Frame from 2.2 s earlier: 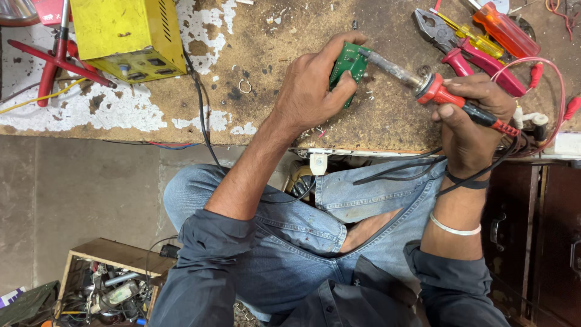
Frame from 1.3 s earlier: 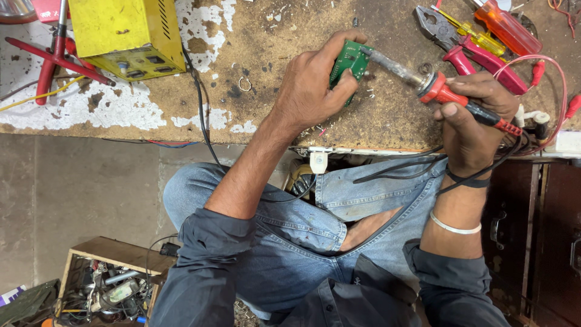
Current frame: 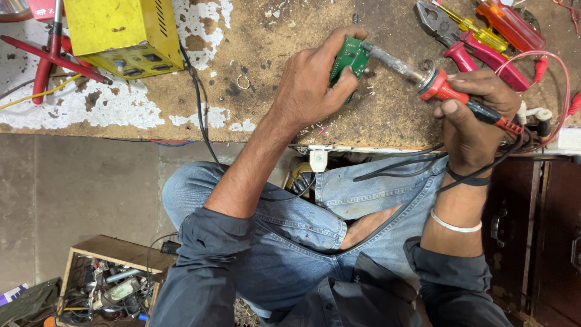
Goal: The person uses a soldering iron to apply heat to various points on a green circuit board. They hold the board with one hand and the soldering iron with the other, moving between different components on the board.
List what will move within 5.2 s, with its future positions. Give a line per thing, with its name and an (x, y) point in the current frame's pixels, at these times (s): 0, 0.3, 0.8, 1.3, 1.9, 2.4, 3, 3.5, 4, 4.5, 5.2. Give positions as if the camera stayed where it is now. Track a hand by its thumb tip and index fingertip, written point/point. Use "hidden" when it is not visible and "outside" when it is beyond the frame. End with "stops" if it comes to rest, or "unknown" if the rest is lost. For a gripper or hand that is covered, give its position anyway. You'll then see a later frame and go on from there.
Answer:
left hand: (345, 69)/(359, 33) (346, 68)/(361, 30) (344, 68)/(357, 31) (345, 67)/(359, 34) (350, 63)/(354, 44) (348, 63)/(348, 37) (351, 65)/(350, 42) (350, 65)/(346, 37) (350, 63)/(346, 43) stops
right hand: (451, 102)/(456, 90) (446, 104)/(454, 93) (441, 106)/(455, 90) (446, 106)/(455, 93) (441, 109)/(453, 94) (443, 108)/(453, 94) (442, 108)/(452, 95) (441, 111)/(451, 98) (447, 109)/(455, 98) stops

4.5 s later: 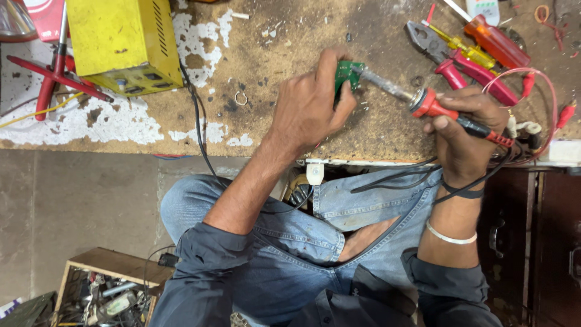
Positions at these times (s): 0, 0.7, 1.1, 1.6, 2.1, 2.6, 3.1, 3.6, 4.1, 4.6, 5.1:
green circuit board: (347, 77) (346, 75) (349, 78) (356, 59) (356, 52) (351, 56) (349, 55) (364, 59) (359, 62) stops
left hand: (345, 79)/(344, 60) (345, 82)/(344, 58) (338, 63)/(337, 70) (346, 70)/(353, 50) (347, 72)/(352, 56) (353, 80)/(346, 66) (351, 82)/(341, 66) (344, 83)/(343, 59) (346, 83)/(342, 69) (348, 86)/(342, 72) (347, 87)/(340, 76)
right hand: (442, 121)/(447, 109) (441, 121)/(449, 108) (439, 120)/(447, 107) (441, 122)/(448, 109) (435, 120)/(444, 106) (439, 119)/(448, 104) (433, 124)/(444, 108) (435, 127)/(448, 108) (429, 125)/(440, 104) (435, 121)/(443, 106) (435, 123)/(442, 107)

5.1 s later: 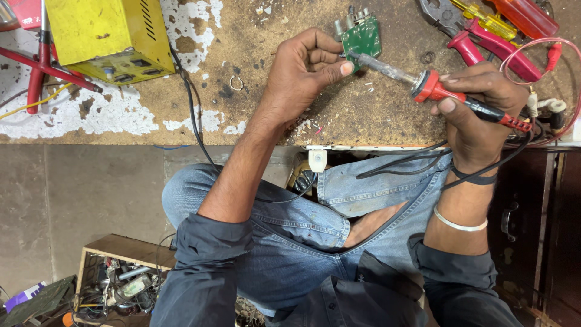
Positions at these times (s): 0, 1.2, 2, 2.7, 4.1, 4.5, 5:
green circuit board: (360, 41) (370, 48) (369, 44) (359, 39) (359, 38) (359, 39) (354, 26)
left hand: (348, 67)/(340, 55) (347, 70)/(350, 58) (350, 71)/(348, 61) (348, 66)/(339, 64) (343, 63)/(340, 62) (341, 65)/(338, 68) (343, 51)/(340, 54)
right hand: (444, 104)/(452, 86) (450, 100)/(454, 89) (448, 99)/(453, 87) (448, 99)/(452, 90) (446, 96)/(450, 87) (447, 96)/(451, 86) (452, 90)/(456, 78)

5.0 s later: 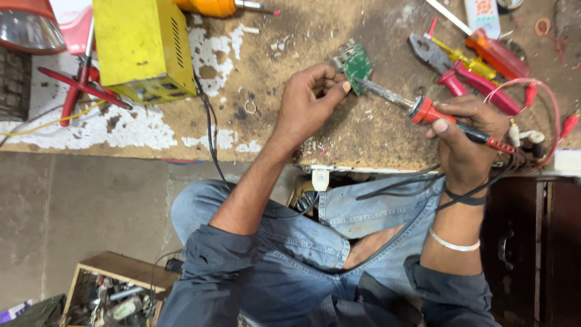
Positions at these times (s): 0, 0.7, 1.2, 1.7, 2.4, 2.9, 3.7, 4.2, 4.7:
green circuit board: (355, 66) (329, 62) (341, 66) (343, 65) (349, 68) (353, 68) (360, 74) (358, 67) (363, 65)
left hand: (345, 86)/(343, 88) (333, 82)/(326, 82) (345, 87)/(336, 83) (345, 88)/(339, 85) (345, 88)/(340, 84) (354, 97)/(344, 88) (348, 92)/(349, 84) (348, 83)/(346, 90) (356, 81)/(349, 91)
right hand: (440, 122)/(443, 113) (448, 120)/(449, 109) (443, 121)/(446, 111) (444, 127)/(446, 119) (442, 129)/(446, 120) (441, 130)/(444, 120) (430, 136)/(444, 118) (431, 130)/(442, 110) (438, 125)/(449, 107)

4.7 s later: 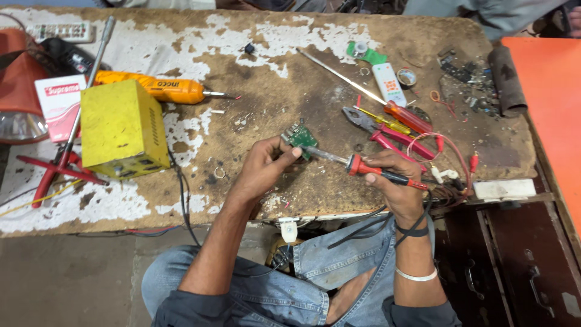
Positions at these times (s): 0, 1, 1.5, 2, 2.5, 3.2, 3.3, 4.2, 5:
green circuit board: (301, 140) (306, 149) (306, 146) (305, 141) (304, 137) (302, 138) (301, 139) (289, 139) (286, 136)
red and black soldering iron: (357, 165) (355, 171) (355, 171) (351, 171) (351, 168) (353, 169) (353, 170) (355, 159) (487, 177)
right hand: (366, 178)/(370, 164) (367, 180)/(369, 172) (367, 181)/(370, 172) (362, 181)/(365, 173) (361, 178)/(366, 170) (365, 179)/(366, 169) (364, 180)/(366, 169) (365, 170)/(367, 158) (496, 192)/(494, 183)

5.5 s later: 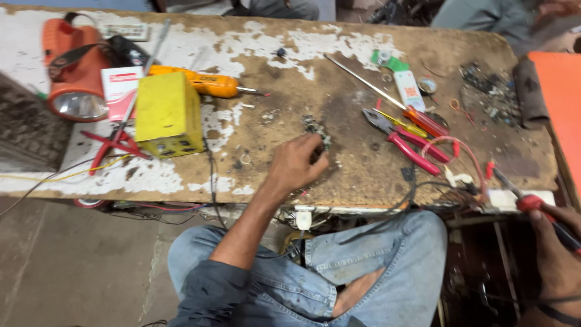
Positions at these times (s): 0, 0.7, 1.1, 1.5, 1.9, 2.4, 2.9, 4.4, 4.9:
red and black soldering iron: (529, 203) (577, 196) (542, 195) (546, 190) (521, 181) (399, 159) (374, 166) (365, 170) (364, 164)
left hand: (326, 156)/(315, 151) (330, 155)/(319, 153) (326, 155)/(316, 158) (330, 158)/(320, 158) (325, 144)/(321, 145) (310, 152)/(311, 154) (310, 146)/(314, 146) (313, 152)/(315, 153) (310, 148)/(309, 150)
right hand: (529, 216)/(536, 215) (576, 194)/outside (560, 202)/(564, 200) (553, 202)/(559, 197) (542, 190)/(530, 179) (416, 158)/(402, 152) (386, 171)/(387, 167) (375, 177)/(378, 172) (373, 169)/(375, 163)

